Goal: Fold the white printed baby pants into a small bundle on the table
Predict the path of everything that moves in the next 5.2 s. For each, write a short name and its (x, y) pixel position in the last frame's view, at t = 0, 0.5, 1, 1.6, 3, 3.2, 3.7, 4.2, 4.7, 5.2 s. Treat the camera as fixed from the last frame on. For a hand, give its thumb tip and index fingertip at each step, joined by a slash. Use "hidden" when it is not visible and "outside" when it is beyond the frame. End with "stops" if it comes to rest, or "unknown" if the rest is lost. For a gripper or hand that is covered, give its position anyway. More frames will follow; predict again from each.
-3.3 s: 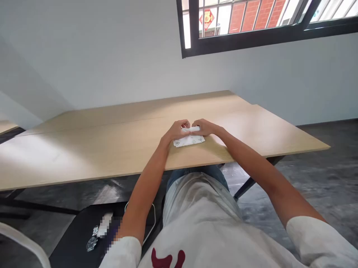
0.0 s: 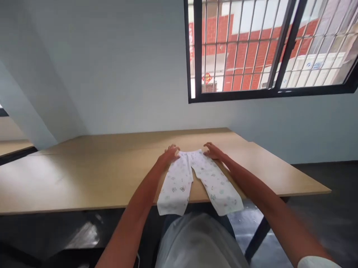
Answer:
white printed baby pants: (193, 170) (193, 168) (194, 169) (194, 167) (193, 162) stops
left hand: (182, 154)/(181, 149) (190, 161)/(188, 156) (183, 166)/(182, 165) (181, 170)/(180, 167) (178, 163)/(180, 164) (177, 162)/(179, 163) (177, 160)/(180, 161) (179, 160)/(180, 161) (178, 163)/(180, 164) (179, 164)/(180, 165)
right hand: (204, 152)/(203, 146) (193, 159)/(193, 153) (199, 161)/(201, 161) (206, 169)/(206, 166) (204, 163)/(204, 163) stops

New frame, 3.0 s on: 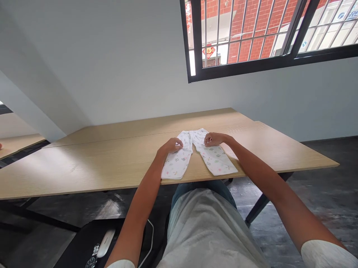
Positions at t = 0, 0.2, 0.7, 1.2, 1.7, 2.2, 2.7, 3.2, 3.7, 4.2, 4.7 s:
white printed baby pants: (196, 146) (196, 146) (196, 146) (196, 146) (196, 146) (196, 147) (199, 148) (201, 148) (198, 148) (199, 151) (188, 148)
left hand: (180, 147)/(182, 148) (179, 147)/(182, 147) (180, 145)/(182, 145) (181, 145)/(182, 145) (181, 147)/(182, 148) (182, 148)/(183, 149) (183, 148)/(185, 148) (187, 147)/(186, 146) (192, 149)/(193, 145) (197, 153)/(199, 150) (188, 149)/(185, 148)
right hand: (206, 146)/(206, 146) (207, 146)/(207, 146) (207, 143)/(207, 143) (207, 143)/(207, 143) (207, 144)/(207, 144) (206, 144)/(207, 144) (202, 144)/(208, 143) (202, 146)/(208, 145) (203, 141)/(201, 141) (203, 140)/(202, 139) (207, 143)/(209, 142)

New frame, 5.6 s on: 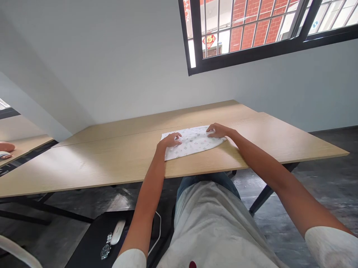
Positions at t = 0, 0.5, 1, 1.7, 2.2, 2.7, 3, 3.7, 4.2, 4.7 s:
left hand: (181, 143)/(181, 138) (182, 141)/(181, 140) (191, 146)/(191, 137) (196, 145)/(193, 136) (186, 147)/(182, 136) (184, 147)/(183, 138) (179, 148)/(179, 139) (180, 145)/(176, 144) (176, 134)/(176, 135) (178, 141)/(170, 140)
right hand: (208, 136)/(207, 133) (211, 134)/(210, 133) (206, 145)/(200, 130) (202, 142)/(200, 132) (205, 139)/(206, 129) (207, 138)/(205, 133) (213, 137)/(211, 133) (212, 136)/(212, 133) (213, 128)/(213, 128) (216, 121)/(215, 122)

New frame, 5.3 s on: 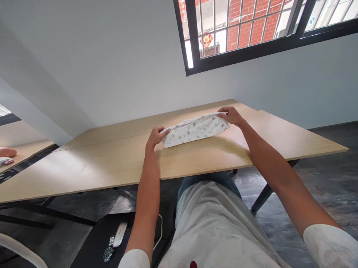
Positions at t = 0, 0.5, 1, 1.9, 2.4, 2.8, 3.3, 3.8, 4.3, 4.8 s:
white printed baby pants: (195, 130) (196, 127) (195, 129) (196, 137) stops
left hand: (171, 132)/(168, 134) (167, 128)/(166, 125) (166, 131)/(167, 127) (168, 135)/(166, 132) (184, 135)/(186, 135) (200, 142)/(199, 134) (200, 144)/(195, 133) (200, 142)/(194, 134) (194, 140)/(189, 133) (193, 139)/(185, 133)
right hand: (218, 115)/(217, 115) (218, 113)/(219, 112) (219, 116)/(219, 115) (218, 122)/(222, 122) (204, 126)/(204, 127) (192, 138)/(189, 137) (192, 140)/(192, 133) (195, 139)/(195, 132) (196, 138)/(199, 129) (198, 136)/(202, 128)

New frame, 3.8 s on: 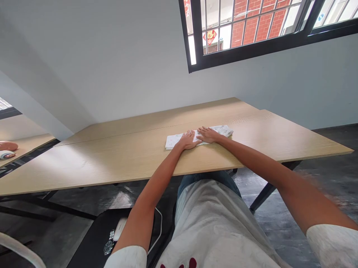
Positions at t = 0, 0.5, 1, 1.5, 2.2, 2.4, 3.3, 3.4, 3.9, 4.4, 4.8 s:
white printed baby pants: (198, 138) (198, 137) (198, 137) (198, 137) (198, 137) (198, 136) (198, 138) (199, 139) (206, 142) (207, 147) (206, 147)
left hand: (202, 140)/(195, 132) (196, 138)/(190, 131) (194, 138)/(187, 131) (188, 135)/(182, 131) (186, 138)/(188, 132) (186, 138)/(189, 136) (190, 140)/(191, 142) (191, 142)/(192, 144) (195, 152)/(203, 151) (193, 133)/(195, 132) (193, 136)/(197, 134)
right hand: (197, 137)/(197, 131) (197, 136)/(200, 127) (199, 134)/(204, 126) (202, 132)/(206, 127) (204, 132)/(205, 131) (208, 134)/(210, 135) (206, 131)/(209, 132) (207, 130)/(209, 132) (203, 131)/(204, 133) (200, 135)/(198, 133) (205, 138)/(201, 141)

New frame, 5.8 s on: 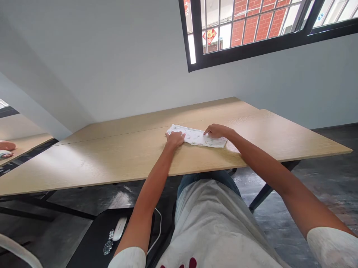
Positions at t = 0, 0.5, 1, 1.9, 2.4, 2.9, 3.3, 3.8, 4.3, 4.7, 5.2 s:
left hand: (184, 133)/(183, 138) (195, 143)/(196, 141) (193, 138)/(196, 139) (188, 141)/(191, 140) (184, 141)/(191, 141) (184, 141)/(191, 144) (186, 143)/(189, 145) (192, 142)/(194, 140) (189, 140)/(193, 141) (189, 143)/(196, 139) (191, 143)/(195, 143)
right hand: (211, 134)/(204, 135) (208, 131)/(206, 131) (202, 139)/(201, 139) (204, 136)/(204, 138) (204, 136)/(204, 139) (205, 138)/(205, 139) (205, 138)/(203, 139) (204, 137)/(204, 138) (205, 138)/(203, 137) (206, 139)/(205, 140) (208, 138)/(205, 140)

